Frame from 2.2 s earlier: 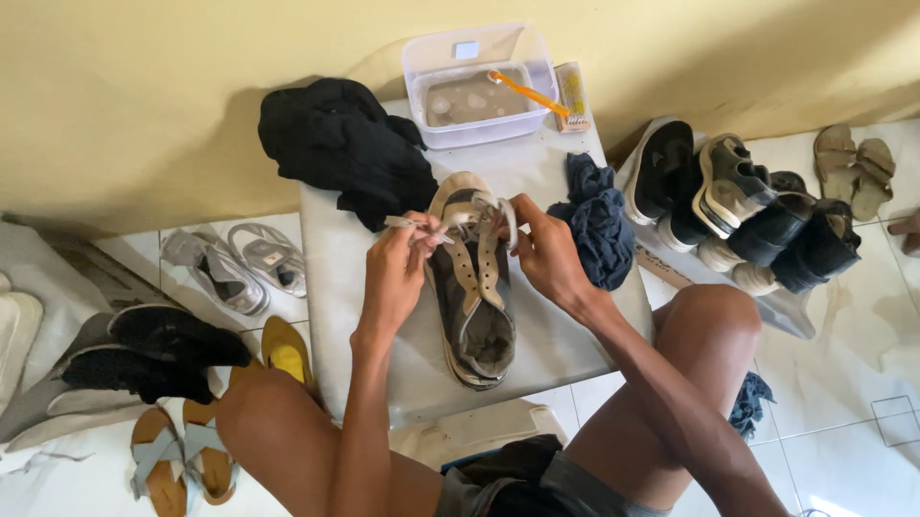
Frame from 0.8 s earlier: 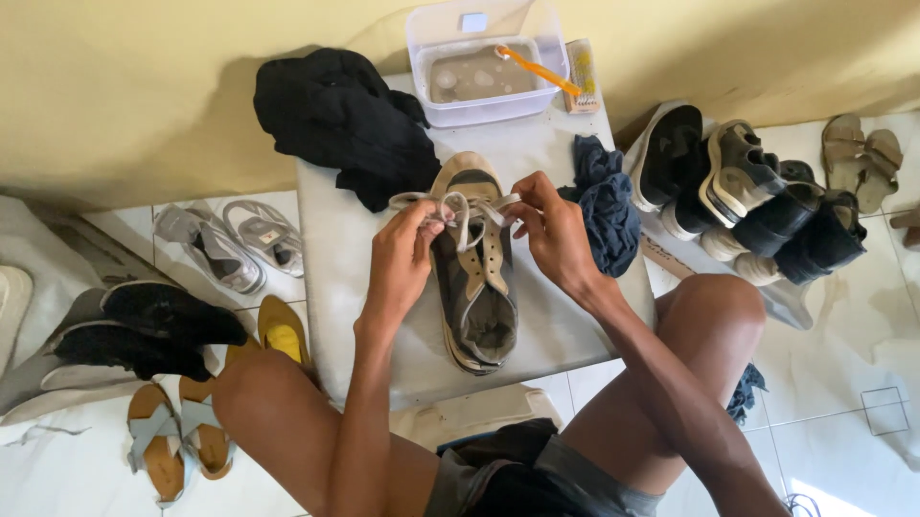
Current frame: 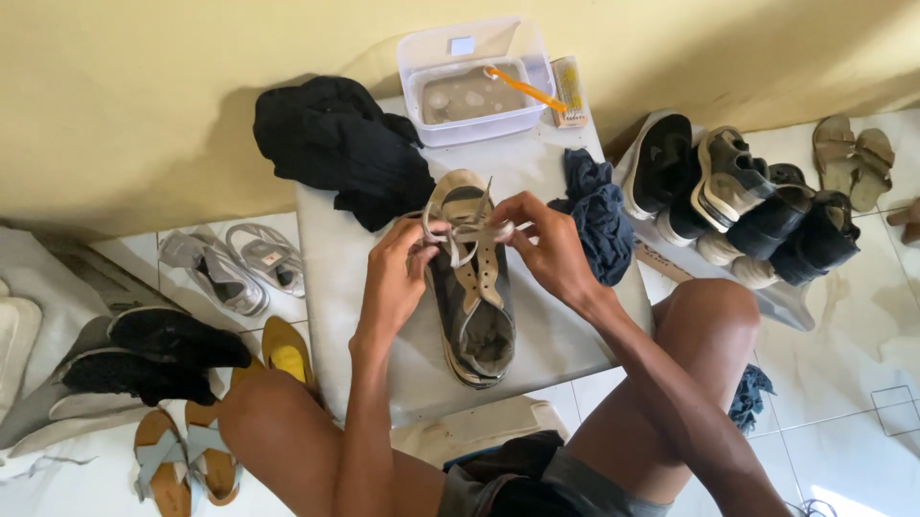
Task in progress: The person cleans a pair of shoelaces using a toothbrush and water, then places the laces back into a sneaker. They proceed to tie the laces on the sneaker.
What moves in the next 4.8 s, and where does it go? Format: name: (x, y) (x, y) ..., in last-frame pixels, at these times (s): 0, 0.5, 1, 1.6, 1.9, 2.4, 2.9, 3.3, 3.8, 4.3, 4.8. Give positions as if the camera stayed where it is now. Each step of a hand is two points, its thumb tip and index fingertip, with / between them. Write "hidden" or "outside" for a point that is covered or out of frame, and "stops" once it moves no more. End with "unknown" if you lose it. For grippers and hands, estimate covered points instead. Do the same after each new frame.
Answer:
off-white shoelace: (457, 231) (449, 231) (463, 234) (466, 235) (465, 239) (476, 245) (468, 255) (470, 251) (473, 246) (470, 236) (473, 234)
left hand: (438, 246)/(452, 225) (404, 224)/(409, 224) (442, 254)/(444, 216) (431, 245)/(443, 212) (430, 232)/(433, 216) (427, 290)/(443, 291) (420, 251)/(412, 236) (453, 261)/(444, 267) (428, 298)/(429, 314) (471, 264)/(453, 250) (435, 232)/(445, 225)
right hand: (505, 233)/(495, 215) (545, 208)/(531, 200) (497, 236)/(490, 226) (499, 225)/(499, 224) (527, 206)/(527, 208) (554, 205)/(555, 203) (497, 246)/(498, 233) (506, 265)/(508, 257) (555, 284)/(541, 286) (492, 245)/(491, 234) (497, 224)/(493, 217)

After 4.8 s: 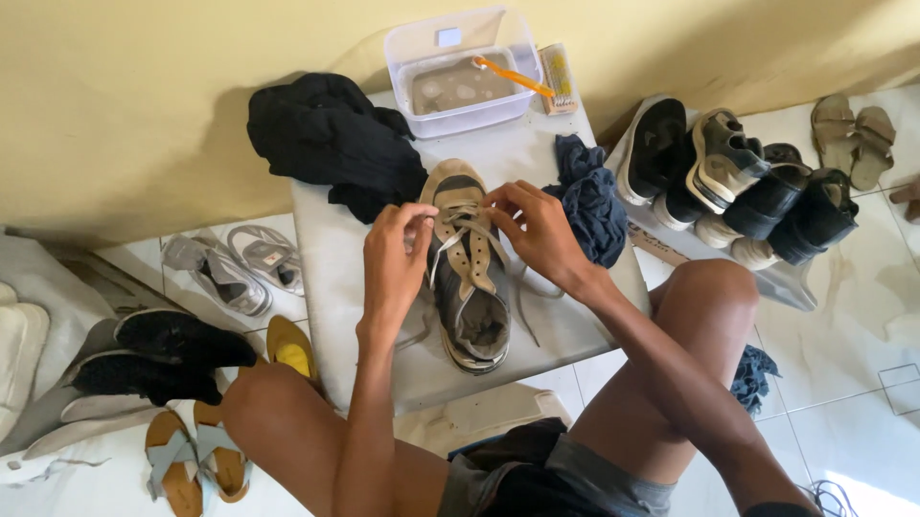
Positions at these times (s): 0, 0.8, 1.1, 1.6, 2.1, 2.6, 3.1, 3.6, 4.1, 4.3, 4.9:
right hand: (490, 215)/(485, 208) (485, 212)/(485, 212) (486, 205)/(483, 208) (481, 212)/(480, 213) (486, 220)/(486, 215) (492, 215)/(483, 207) (496, 214)/(492, 209) (493, 217)/(489, 205) (494, 211)/(492, 209) (503, 201)/(494, 193) (495, 212)/(485, 207)

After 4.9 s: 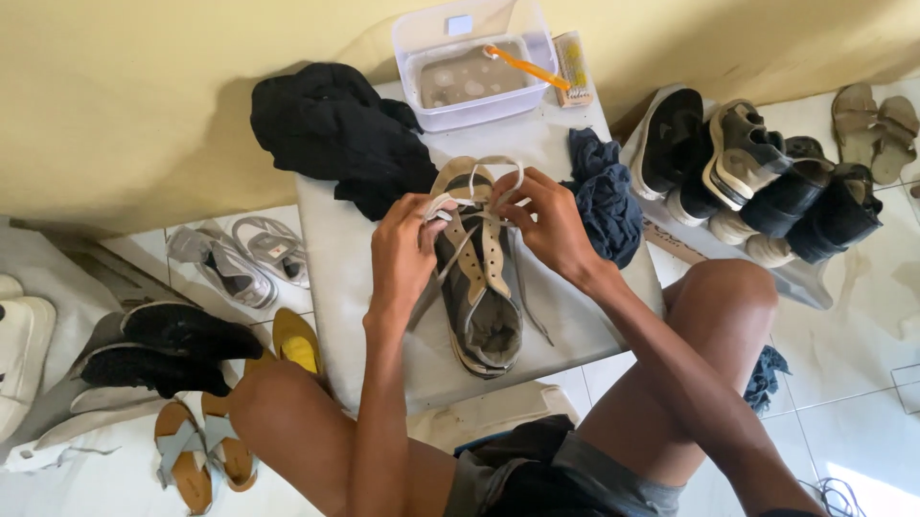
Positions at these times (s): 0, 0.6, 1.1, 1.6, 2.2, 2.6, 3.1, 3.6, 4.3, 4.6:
left hand: (446, 222)/(452, 207) (431, 218)/(448, 217) (443, 219)/(454, 220) (437, 214)/(451, 221) (432, 219)/(448, 197) (437, 215)/(450, 215) (430, 218)/(448, 218) (437, 219)/(454, 212) (434, 267)/(464, 260) (431, 256)/(456, 252)
right hand: (505, 203)/(495, 199) (513, 193)/(504, 196) (516, 193)/(504, 183) (521, 193)/(510, 193) (515, 197)/(499, 190) (521, 194)/(513, 190) (521, 192)/(508, 201) (523, 190)/(512, 198) (511, 203)/(539, 244) (536, 214)/(554, 279)

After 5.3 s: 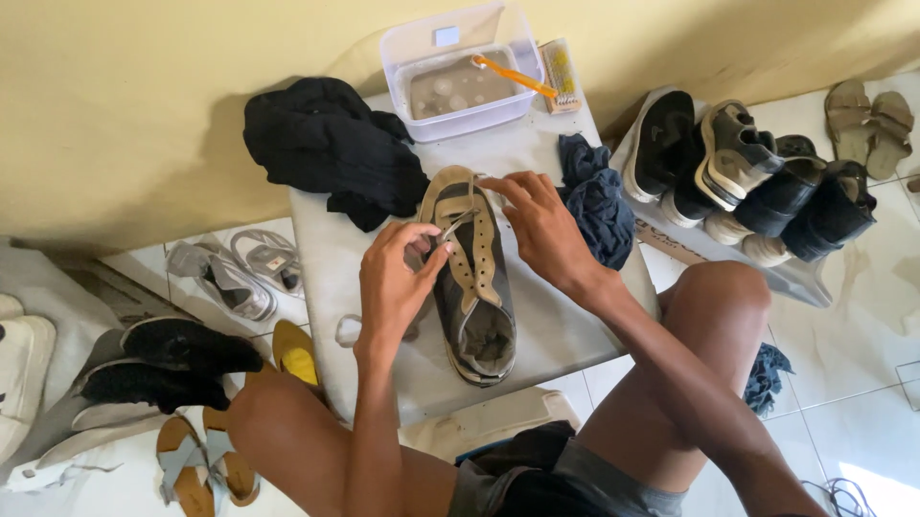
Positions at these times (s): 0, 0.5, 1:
left hand: (450, 245)/(438, 235) (452, 250)/(457, 250) (444, 255)/(463, 221)
right hand: (509, 207)/(480, 181) (501, 230)/(510, 234) (480, 269)/(479, 244)

